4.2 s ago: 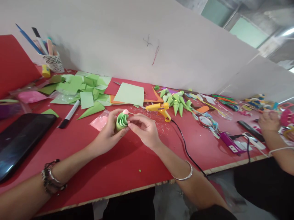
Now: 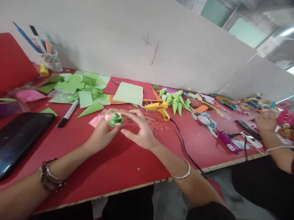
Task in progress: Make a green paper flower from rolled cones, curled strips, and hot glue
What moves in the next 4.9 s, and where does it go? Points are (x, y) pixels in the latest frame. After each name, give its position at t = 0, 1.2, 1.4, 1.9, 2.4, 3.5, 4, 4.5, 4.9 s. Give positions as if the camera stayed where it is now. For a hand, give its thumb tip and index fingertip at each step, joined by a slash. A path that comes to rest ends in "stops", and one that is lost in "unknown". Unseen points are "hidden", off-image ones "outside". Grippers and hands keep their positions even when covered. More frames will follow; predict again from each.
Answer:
green paper cone flower with pink beads: (115, 120) (122, 123) (122, 145) stops
small clear bag of light pink beads: (96, 120) (108, 110) (110, 109) (119, 120) (120, 124) (121, 123) (122, 124) (121, 122) (120, 122)
right hand: (123, 130)/(120, 114) (125, 130)/(125, 117) (126, 126)/(124, 116) (131, 121)/(123, 118) (125, 127)/(121, 124) (125, 126)/(124, 126) (127, 124)/(125, 126) (127, 123)/(125, 123) (128, 122)/(126, 122)

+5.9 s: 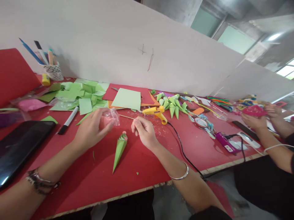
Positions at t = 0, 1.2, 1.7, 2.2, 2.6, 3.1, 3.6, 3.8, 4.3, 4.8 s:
green paper cone flower with pink beads: (120, 149) (119, 144) (118, 131) (114, 123) (113, 122) (114, 123) (115, 126) (116, 126) stops
small clear bag of light pink beads: (109, 119) (99, 120) stops
left hand: (113, 121)/(110, 112) (126, 143)/(125, 119) (120, 126)/(115, 111) (114, 118)/(118, 118) (112, 115)/(118, 116) (113, 115)/(117, 126) (116, 117)/(120, 128) (115, 116)/(121, 128) (119, 128)/(122, 130) (124, 136)/(122, 133)
right hand: (134, 120)/(134, 129) (133, 120)/(130, 117) (137, 117)/(132, 116) (133, 120)/(131, 118) (130, 123)/(128, 120) (130, 124)/(129, 120) (128, 126)/(127, 124) stops

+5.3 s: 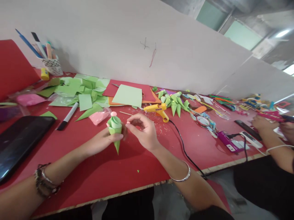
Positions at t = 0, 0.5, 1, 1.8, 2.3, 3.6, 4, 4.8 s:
left hand: (124, 135)/(122, 137) (123, 136)/(123, 133) (121, 133)/(124, 131) (120, 133)/(123, 132) (121, 134)/(122, 135) (121, 135)/(123, 133) (120, 136)/(125, 132) (121, 136)/(121, 137)
right hand: (127, 125)/(127, 123) (125, 128)/(125, 126) (125, 128)/(124, 126) (126, 127)/(120, 125) (128, 125)/(125, 125) stops

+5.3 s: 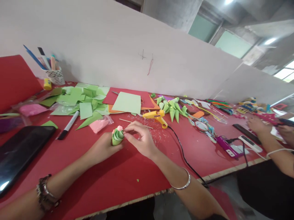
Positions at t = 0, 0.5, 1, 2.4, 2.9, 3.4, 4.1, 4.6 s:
green paper cone flower with pink beads: (118, 136) (118, 137) (127, 128) (123, 129) (118, 130) (118, 130) (113, 128) (114, 138)
left hand: (121, 144)/(120, 145) (121, 150)/(117, 158) (116, 133)/(121, 123) (100, 127)/(110, 113) (123, 137)/(123, 131) (121, 137)/(122, 133) (120, 137)/(124, 138) (123, 140)/(127, 136)
right hand: (125, 134)/(123, 134) (117, 148)/(115, 136) (125, 136)/(126, 124) (125, 137)/(124, 127) (123, 137)/(117, 131) (120, 140)/(117, 140) (117, 145)/(117, 149) (118, 141)/(123, 144)

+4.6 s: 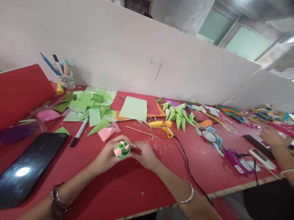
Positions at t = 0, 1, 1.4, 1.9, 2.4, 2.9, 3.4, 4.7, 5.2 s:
green paper cone flower with pink beads: (122, 150) (122, 149) (123, 147) (120, 141) (124, 136) (120, 134) (120, 134) (126, 137) (199, 112)
left hand: (131, 153)/(134, 149) (129, 156)/(131, 144) (128, 153)/(130, 143) (124, 144)/(124, 138) (128, 146)/(126, 148) (126, 142)/(125, 143) (127, 144)/(126, 145) (126, 158)/(132, 152) (126, 164)/(136, 156)
right hand: (126, 153)/(130, 156) (126, 152)/(124, 153) (126, 152)/(123, 153) (125, 153)/(125, 155) (127, 152)/(125, 156) (126, 151)/(124, 155) (125, 151)/(124, 155) (130, 159)/(127, 161) (189, 125)/(183, 128)

